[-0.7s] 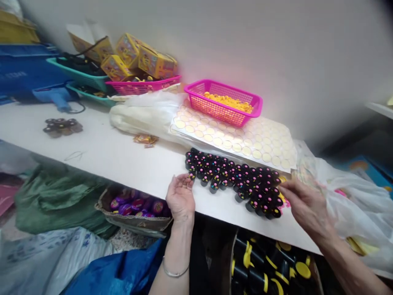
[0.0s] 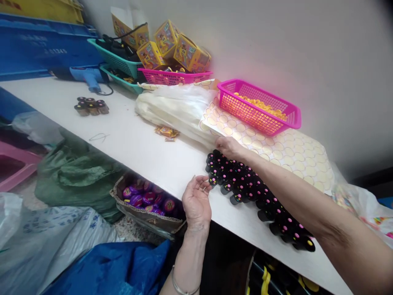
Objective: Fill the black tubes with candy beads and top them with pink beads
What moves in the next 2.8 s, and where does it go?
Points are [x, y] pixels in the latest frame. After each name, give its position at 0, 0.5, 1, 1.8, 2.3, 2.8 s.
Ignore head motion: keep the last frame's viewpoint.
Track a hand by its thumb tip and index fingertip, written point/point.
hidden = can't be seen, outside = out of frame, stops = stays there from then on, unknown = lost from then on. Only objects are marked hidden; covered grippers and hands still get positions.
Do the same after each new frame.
right hand: [220, 149]/[217, 151] [218, 151]/[216, 155] [218, 152]/[215, 154] [217, 152]/[216, 153] [223, 151]/[220, 153] [225, 156]/[223, 158]

